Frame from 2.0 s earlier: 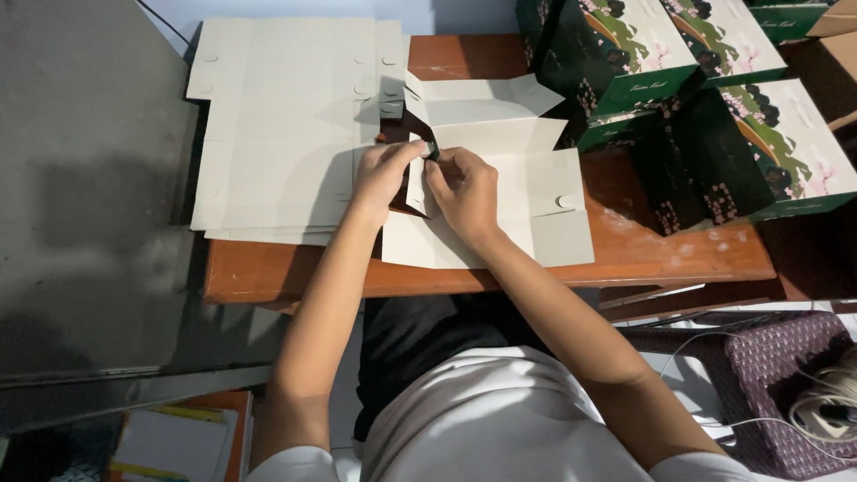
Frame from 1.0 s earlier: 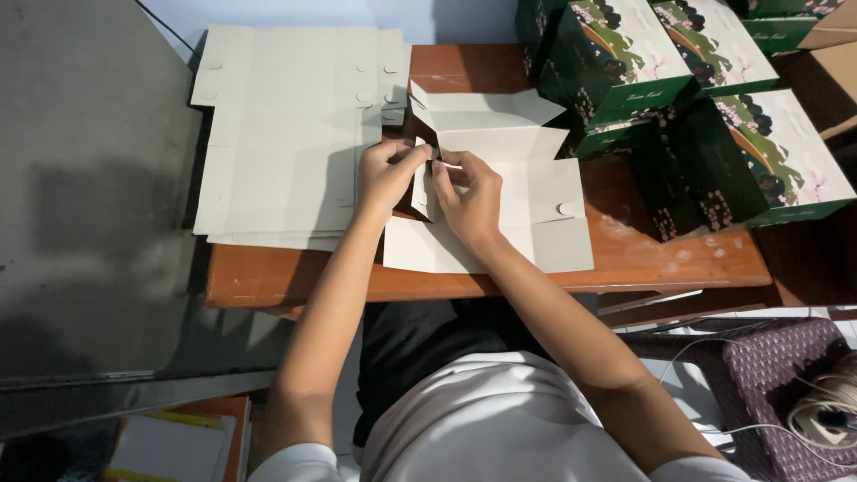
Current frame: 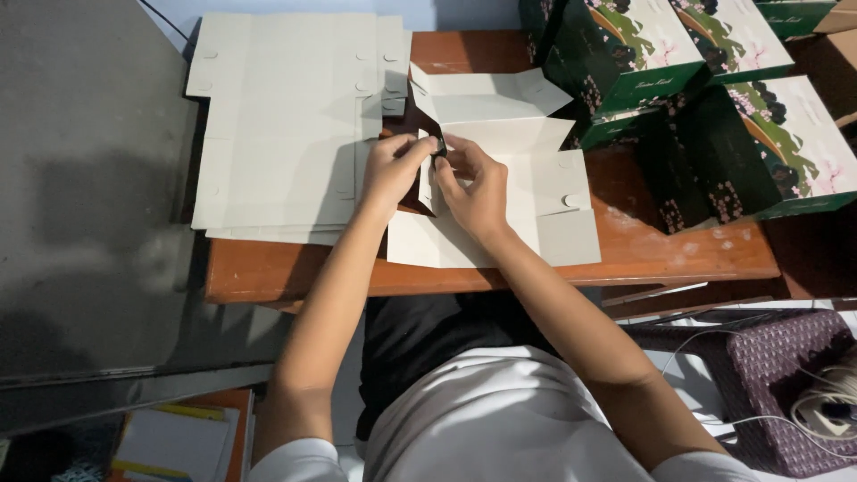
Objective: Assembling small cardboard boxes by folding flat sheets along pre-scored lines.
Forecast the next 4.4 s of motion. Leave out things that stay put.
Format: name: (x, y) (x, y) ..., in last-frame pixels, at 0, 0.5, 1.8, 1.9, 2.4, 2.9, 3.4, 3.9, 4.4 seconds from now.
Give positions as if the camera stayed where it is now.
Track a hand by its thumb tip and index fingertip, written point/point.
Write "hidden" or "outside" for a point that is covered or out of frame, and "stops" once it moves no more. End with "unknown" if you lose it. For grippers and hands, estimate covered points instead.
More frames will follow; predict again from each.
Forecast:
green and white folding cardboard box: (509, 174) (516, 176) (522, 178) (522, 176) (517, 176) (515, 178) (509, 178) (484, 183) (504, 199)
left hand: (437, 142)/(429, 160) (436, 147)/(425, 166) (436, 156)/(426, 171) (438, 155)/(426, 171) (437, 148)/(434, 163) (434, 145)/(430, 155) (458, 175)/(436, 140) (433, 155)/(427, 154) (507, 144)/(535, 104)
right hand: (439, 160)/(443, 142) (447, 155)/(448, 157) (454, 160)/(451, 170) (453, 160)/(450, 170) (448, 175)/(451, 172) (444, 178)/(444, 149) (447, 197)/(445, 154) (539, 190)/(553, 158) (551, 194)/(576, 161)

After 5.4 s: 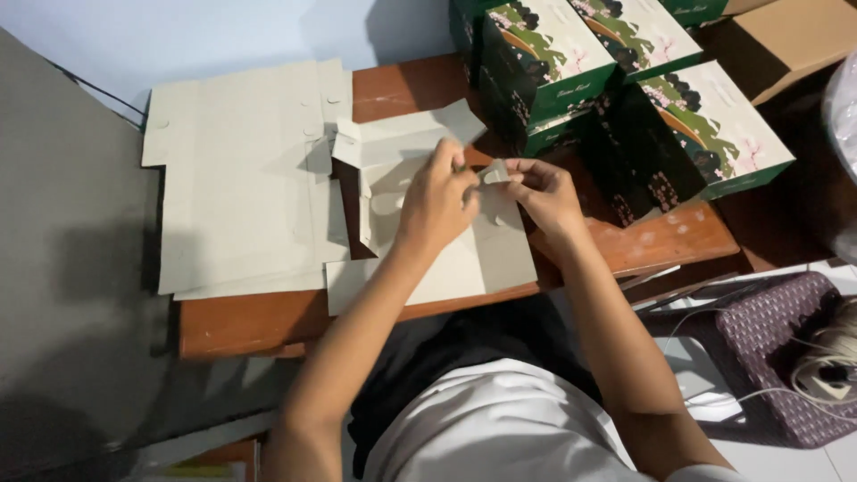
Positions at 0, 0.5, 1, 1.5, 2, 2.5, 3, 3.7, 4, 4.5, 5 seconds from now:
left hand: (474, 192)/(466, 189) (451, 190)/(454, 153) (450, 186)/(451, 181) (461, 190)/(458, 185) (470, 189)/(466, 178) (478, 213)/(477, 200) (543, 299)/(478, 221) (489, 298)/(437, 231) (378, 280)/(318, 255) (371, 270)/(370, 242) (353, 231)/(335, 196)
right hand: (497, 185)/(502, 168) (476, 169)/(468, 158) (465, 168)/(467, 159) (466, 168)/(472, 169) (469, 169)/(471, 188) (474, 176)/(464, 185) (467, 188)/(475, 177) (448, 244)/(472, 178) (467, 230)/(465, 193) (471, 227)/(464, 202) (469, 208)/(461, 203)

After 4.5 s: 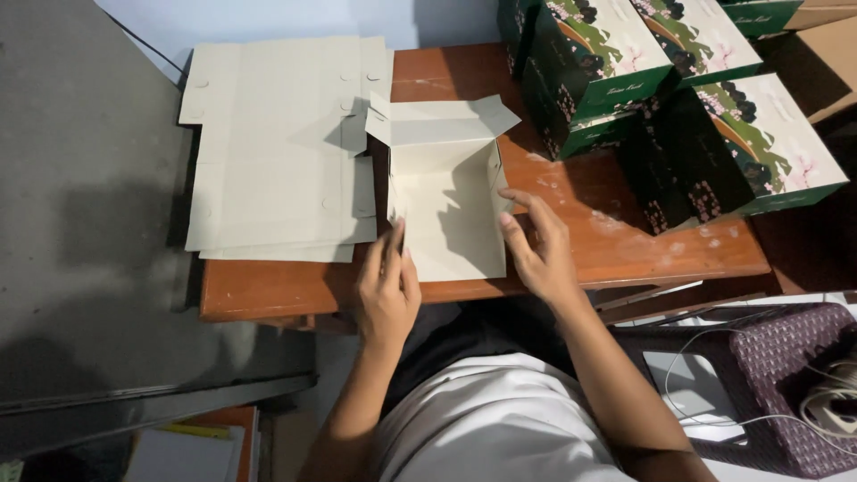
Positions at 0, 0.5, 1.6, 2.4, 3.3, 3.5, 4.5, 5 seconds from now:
green and white folding cardboard box: (445, 190) (442, 183) (453, 161) (454, 153) (452, 155) stops
left hand: (402, 248)/(405, 220) (385, 209)/(370, 172) (501, 226)/(503, 178) (486, 217)/(485, 205) (490, 219)/(482, 218) (489, 219)/(478, 216) (494, 230)/(491, 206) (512, 225)/(483, 210)
right hand: (505, 217)/(501, 191) (507, 197)/(499, 192) (507, 182)/(500, 160) (506, 206)/(496, 212) (494, 207)/(492, 216) (500, 203)/(494, 214) (495, 210)/(493, 222) (495, 198)/(487, 210)

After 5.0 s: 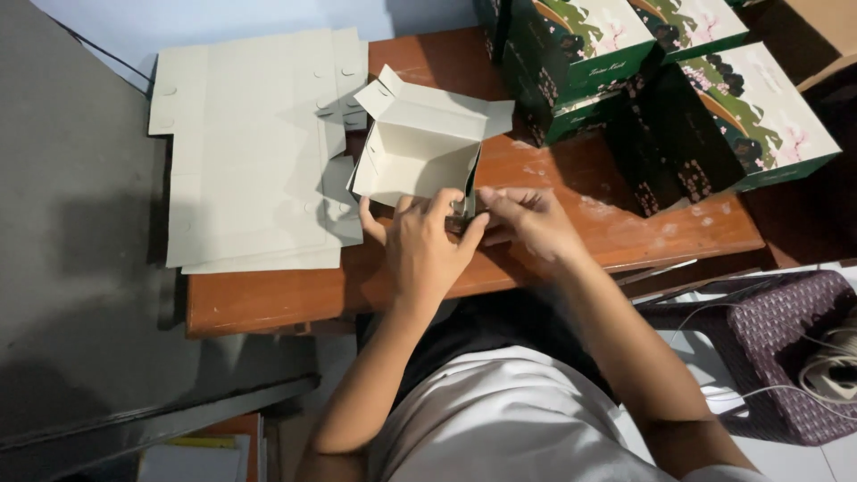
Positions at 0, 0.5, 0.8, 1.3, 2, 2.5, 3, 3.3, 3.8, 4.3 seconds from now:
green and white folding cardboard box: (422, 150) (433, 167) (462, 182) (463, 185) (469, 185) (462, 185) (461, 181) (463, 180) (458, 177) (437, 176)
left hand: (493, 218)/(462, 204) (441, 245)/(443, 242) (443, 257)/(441, 263) (442, 267)/(443, 252) (446, 262)/(439, 261) (434, 259)/(435, 260) (450, 261)/(434, 257) (446, 260)/(439, 258) (453, 257)/(441, 260) (370, 178)/(370, 175)
right hand: (476, 190)/(470, 203) (457, 233)/(461, 220) (464, 262)/(469, 245) (466, 263)/(469, 248) (466, 267)/(472, 253) (455, 233)/(446, 231) (455, 246)/(449, 249) (457, 243)/(450, 249) (453, 249)/(449, 225) (477, 208)/(490, 210)

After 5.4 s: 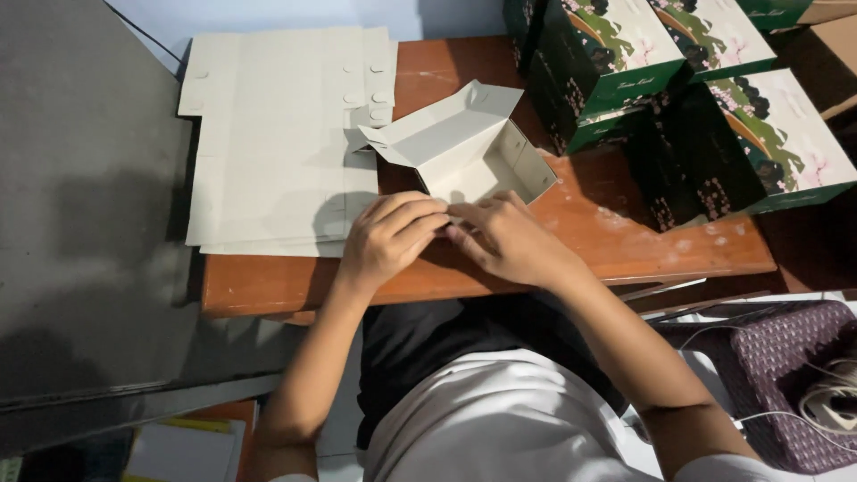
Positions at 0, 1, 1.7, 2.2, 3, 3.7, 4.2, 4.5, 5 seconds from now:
green and white folding cardboard box: (469, 158) (467, 162) (465, 162) (459, 163) (460, 161) (458, 164) (450, 163) (441, 166) (434, 169)
left hand: (442, 224)/(448, 217) (444, 228)/(438, 241) (449, 230)/(450, 236) (450, 237)/(451, 245) (456, 234)/(459, 241) (451, 230)/(450, 243) (458, 235)/(449, 225) (450, 246)/(454, 224) (449, 239)/(438, 244)
right hand: (449, 233)/(445, 216) (469, 238)/(467, 227) (467, 237)/(466, 233) (469, 238)/(464, 231) (467, 236)/(467, 229) (465, 242)/(467, 236) (460, 246)/(471, 231) (462, 251)/(470, 234) (464, 254)/(470, 245)

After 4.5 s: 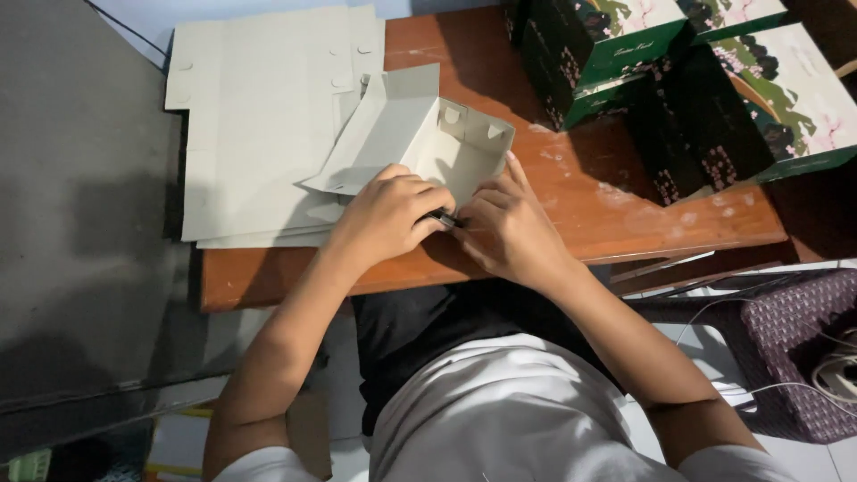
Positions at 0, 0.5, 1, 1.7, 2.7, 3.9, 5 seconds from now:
green and white folding cardboard box: (431, 147) (424, 150) (448, 147) (439, 137) (445, 135) (418, 131) (412, 153)
left hand: (445, 230)/(447, 206) (443, 222)/(431, 228) (449, 242)/(435, 204) (373, 95)/(353, 74) (425, 80)/(445, 54) (478, 117)/(470, 103) (473, 152)/(468, 154)
right hand: (456, 234)/(464, 216) (458, 237)/(464, 228) (519, 140)/(526, 145) (483, 82)/(479, 81) (506, 88)/(500, 89) (494, 115)/(492, 120) (482, 151)/(489, 149)

